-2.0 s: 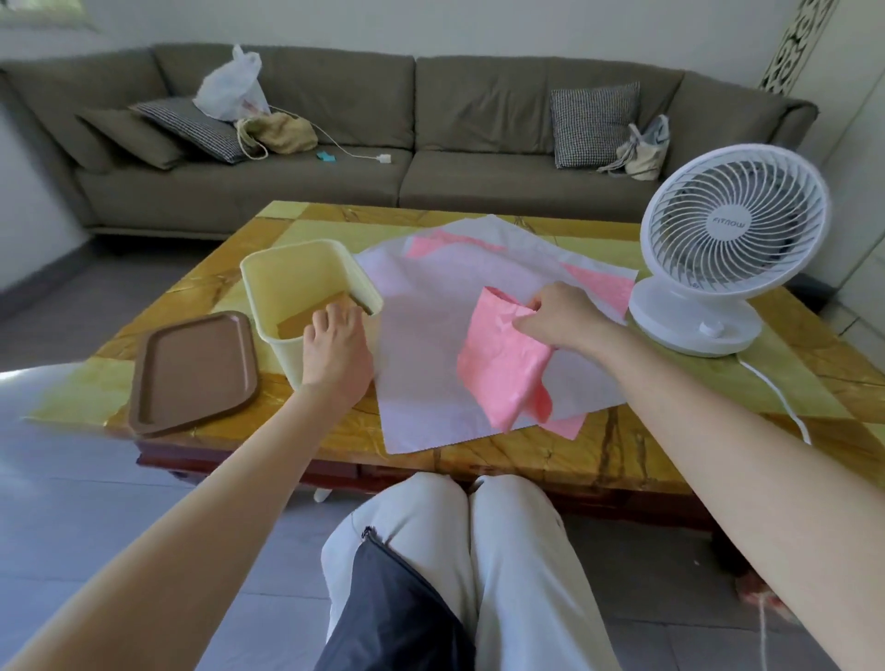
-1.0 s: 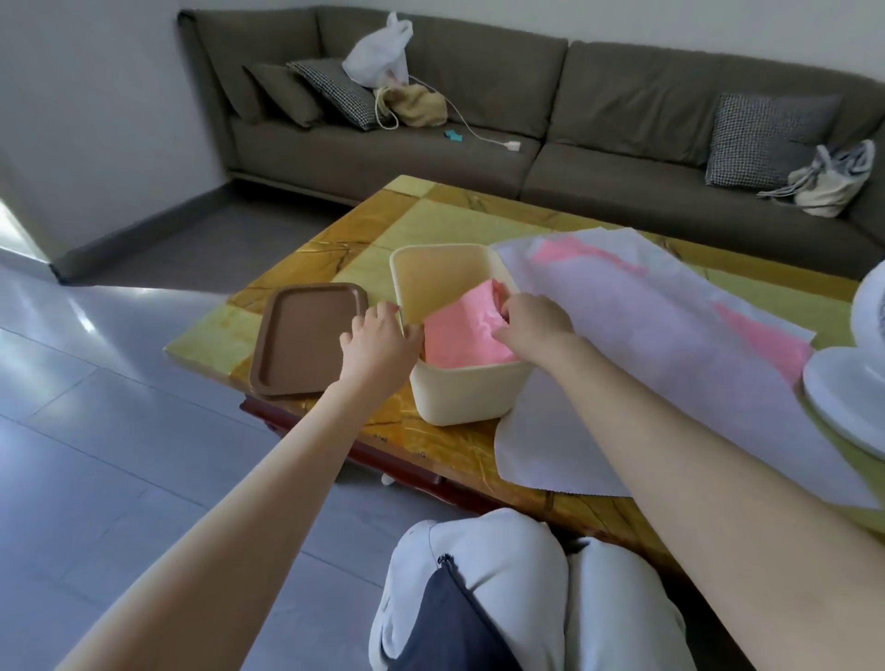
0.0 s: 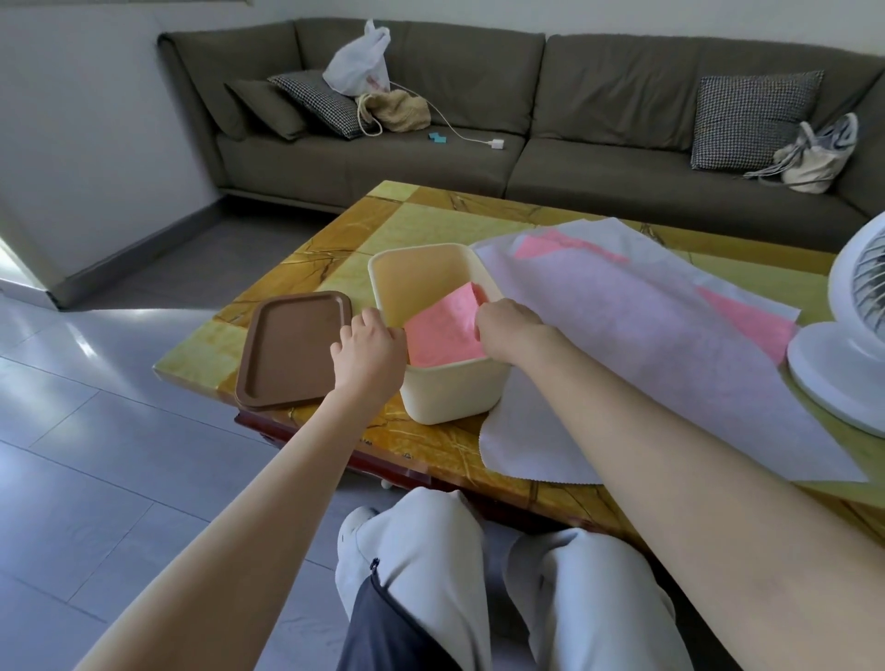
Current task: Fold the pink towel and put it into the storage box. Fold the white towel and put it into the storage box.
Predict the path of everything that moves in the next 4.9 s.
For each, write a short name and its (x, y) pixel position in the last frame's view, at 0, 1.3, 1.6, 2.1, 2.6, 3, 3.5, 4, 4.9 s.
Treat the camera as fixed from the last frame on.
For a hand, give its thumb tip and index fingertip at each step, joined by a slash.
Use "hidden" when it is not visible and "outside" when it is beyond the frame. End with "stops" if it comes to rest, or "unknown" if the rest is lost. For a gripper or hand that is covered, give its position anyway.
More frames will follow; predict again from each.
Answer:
folded pink towel: (444, 331) (451, 310) stops
white towel: (636, 350) (636, 350) (663, 374) (667, 390) (670, 397) (727, 472) (821, 663) (743, 468) (708, 385)
left hand: (385, 325)/(377, 321) (525, 381)/(535, 369) (531, 472)/(542, 436) (465, 422)/(476, 414) (526, 410)/(545, 410) (509, 447)/(535, 446) (553, 498)/(542, 519) (564, 348)/(560, 349) (621, 389)/(620, 366)
right hand: (502, 330)/(491, 329) (595, 404)/(586, 386) (694, 486)/(681, 448) (615, 484)/(634, 487) (673, 483)/(656, 472) (761, 509)/(753, 503) (817, 608)/(867, 660) (837, 400)/(849, 392) (667, 425)/(682, 391)

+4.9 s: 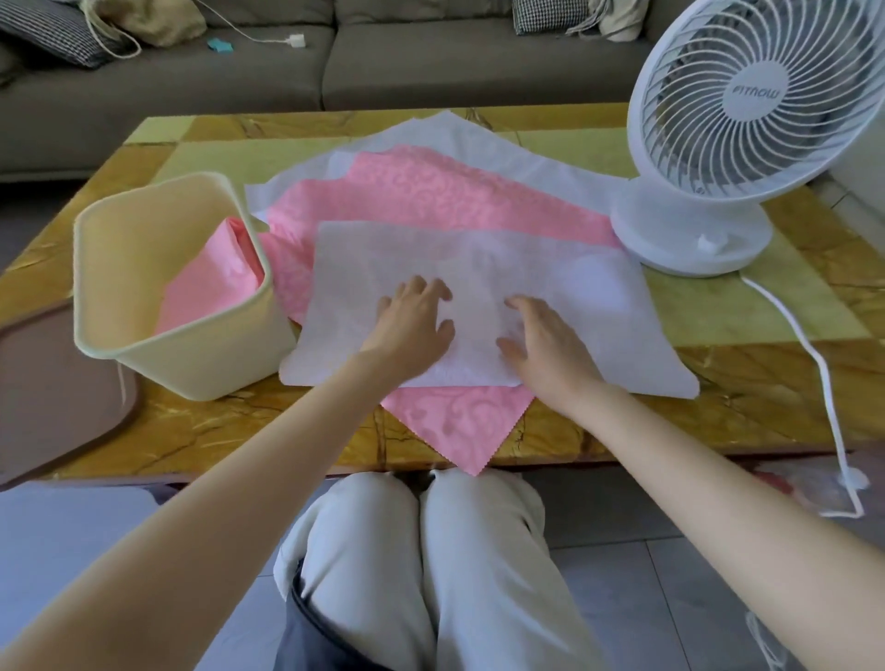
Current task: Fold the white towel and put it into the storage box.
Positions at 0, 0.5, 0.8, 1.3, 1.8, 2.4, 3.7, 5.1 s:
white towel: (481, 304) (478, 309) (481, 313) (516, 364) (524, 374) (514, 376) (514, 366) (535, 364)
left hand: (448, 313)/(445, 287) (442, 377)/(455, 361) (429, 379)/(450, 363) (492, 444)/(499, 434) (462, 337)/(458, 316) (443, 327)/(431, 299) (421, 276)/(438, 277) (498, 432)/(494, 418)
right hand: (499, 337)/(509, 295) (648, 374)/(689, 362) (664, 371)/(667, 409) (747, 416)/(747, 425) (646, 342)/(637, 314) (581, 333)/(593, 300) (626, 291)/(617, 286) (610, 437)/(593, 424)

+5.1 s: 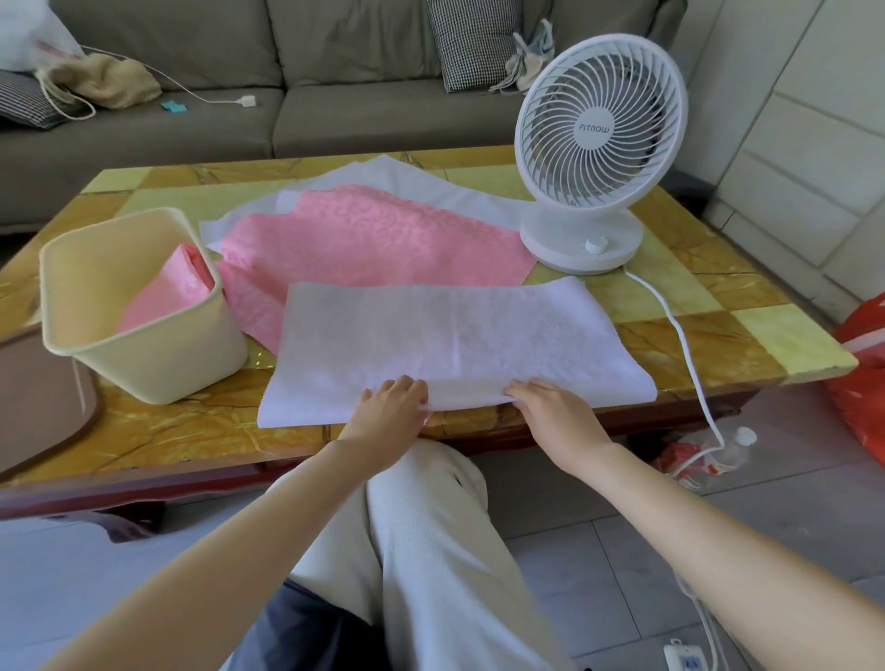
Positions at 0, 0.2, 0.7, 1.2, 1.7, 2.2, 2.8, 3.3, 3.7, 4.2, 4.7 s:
white towel: (454, 346) (452, 354) (464, 365) (462, 340) (488, 341) (495, 342) (466, 343) (455, 339) (453, 342) (487, 336) (468, 342)
left hand: (425, 403)/(423, 394) (419, 400)/(411, 404) (418, 352)/(414, 356) (416, 305)/(415, 306) (474, 326)/(479, 310) (481, 337)/(488, 322) (441, 317)/(442, 298) (410, 305)/(417, 307) (407, 309)/(418, 308) (349, 338)/(355, 326) (309, 361)/(308, 344)
right hand: (517, 397)/(506, 392) (547, 407)/(530, 405) (564, 360)/(580, 369) (543, 301)/(552, 308) (541, 313)/(553, 291) (569, 319)/(563, 291) (529, 309)/(528, 303) (532, 292)/(531, 290) (479, 309)/(478, 294) (399, 351)/(417, 311) (379, 370)/(390, 331)

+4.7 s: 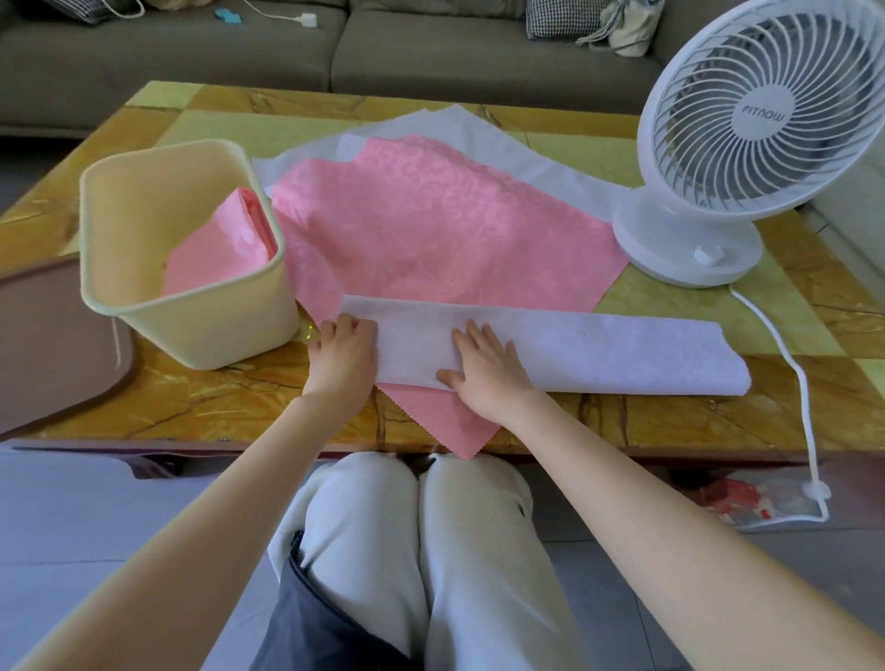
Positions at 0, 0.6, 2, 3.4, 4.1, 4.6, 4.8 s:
white towel: (546, 350) (543, 356) (575, 337) (597, 372) (497, 326) (555, 346) (543, 347)
left hand: (363, 344)/(363, 322) (352, 370)/(331, 363) (501, 351)/(501, 323) (532, 352)/(522, 304) (504, 243)/(487, 227) (546, 382)/(540, 356) (530, 394)/(521, 367)
right hand: (441, 366)/(455, 322) (434, 378)/(453, 333) (605, 334)/(589, 327) (619, 387)/(613, 359) (519, 308)/(498, 303) (603, 365)/(601, 384) (600, 357)/(611, 374)

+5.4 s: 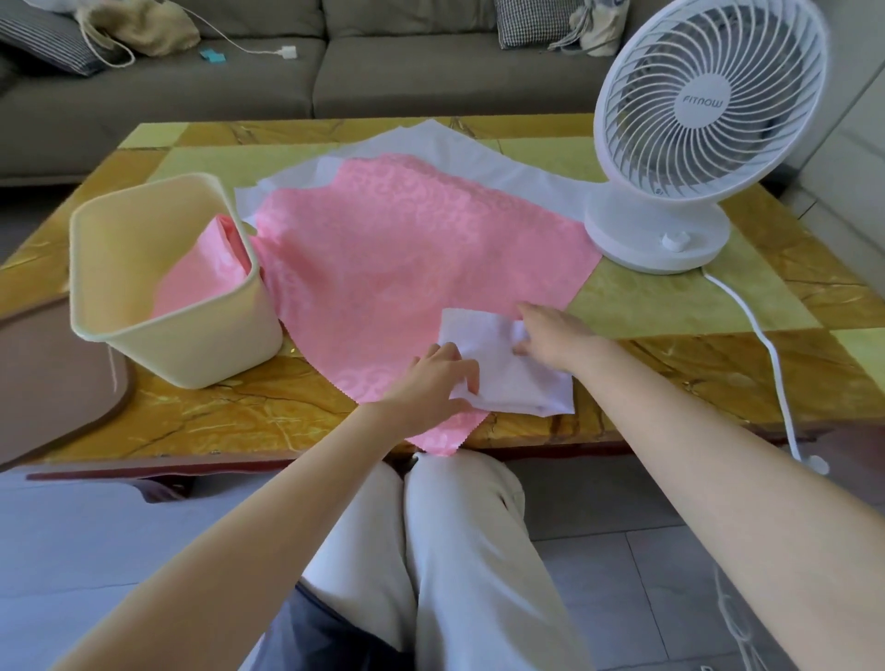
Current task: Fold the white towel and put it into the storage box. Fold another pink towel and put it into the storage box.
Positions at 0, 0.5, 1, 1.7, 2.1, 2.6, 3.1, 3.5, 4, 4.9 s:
white towel: (502, 364) (493, 373) (430, 281) (137, 206) (207, 269) (184, 275) (195, 271) stops
pink patterned towel: (412, 270) (412, 270) (412, 270) (412, 270) (412, 270) (412, 270) (417, 276) (450, 287) (488, 312) (531, 359)
left hand: (472, 396)/(474, 384) (424, 383)/(441, 362) (354, 373)/(361, 337) (75, 299)/(63, 286) (74, 293)/(64, 279) (73, 292)/(59, 268) (351, 365)/(370, 335) (447, 412)/(463, 375) (443, 389)/(443, 381) (435, 298)/(435, 300)
right hand: (514, 345)/(518, 309) (510, 360)/(539, 351) (436, 252)/(454, 246) (138, 191)/(156, 201) (220, 252)/(201, 224) (168, 270)/(200, 303) (394, 430)/(413, 377) (541, 422)/(521, 404) (639, 441)/(642, 446) (731, 327)/(714, 319)

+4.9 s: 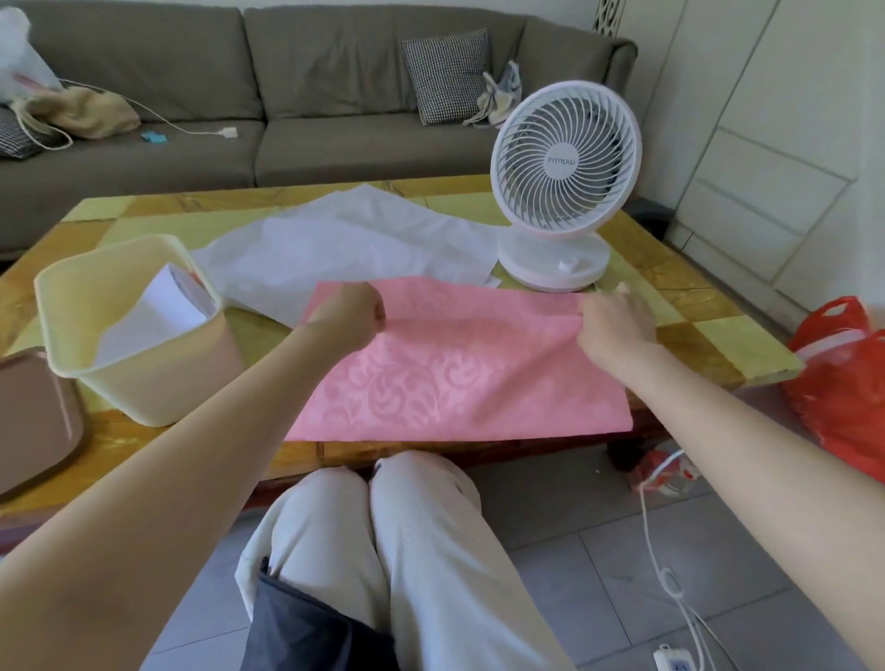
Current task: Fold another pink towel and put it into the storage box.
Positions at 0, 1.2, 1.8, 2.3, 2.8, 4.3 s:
pink patterned towel: (463, 367) (457, 343) (463, 380) (458, 380) (452, 374) (450, 372)
left hand: (375, 320)/(375, 322) (419, 389)/(419, 374) (400, 359)/(404, 333) (393, 325)/(386, 320) (367, 304)/(362, 311) (407, 349)/(415, 338)
right hand: (601, 317)/(591, 315) (470, 403)/(479, 411) (521, 369)/(514, 354) (485, 340)/(487, 329) (496, 319)/(506, 329) (469, 336)/(468, 321)

